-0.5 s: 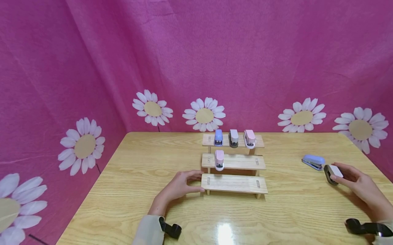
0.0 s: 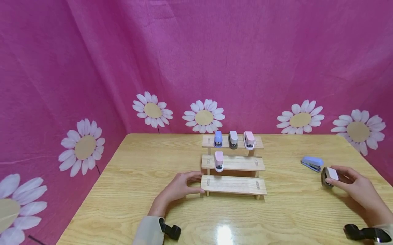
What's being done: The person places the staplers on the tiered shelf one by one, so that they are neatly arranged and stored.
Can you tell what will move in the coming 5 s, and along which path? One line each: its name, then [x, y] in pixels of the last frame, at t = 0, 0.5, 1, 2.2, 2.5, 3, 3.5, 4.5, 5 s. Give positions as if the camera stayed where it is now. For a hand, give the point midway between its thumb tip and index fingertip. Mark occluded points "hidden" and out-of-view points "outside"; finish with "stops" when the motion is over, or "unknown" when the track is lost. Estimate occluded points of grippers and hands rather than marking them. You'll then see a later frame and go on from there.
white and gray mini stapler: [330, 177] [315, 165] [298, 163] [253, 162] [243, 162] [235, 162] stops
right hand: [324, 170] [311, 160] [296, 159] [250, 159] [242, 159] [234, 158] [233, 157] [237, 158] [255, 159]

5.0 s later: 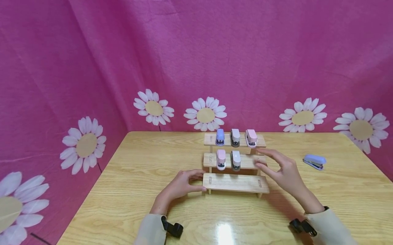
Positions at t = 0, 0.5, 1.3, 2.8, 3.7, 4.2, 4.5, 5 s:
blue mini stapler: [314, 161] [314, 161] [314, 161] [312, 163] [305, 162] [291, 159] [283, 157] [266, 160]
right hand: [257, 157] [292, 150] [314, 151] [308, 155] [304, 157] [290, 154] [281, 153] [264, 155]

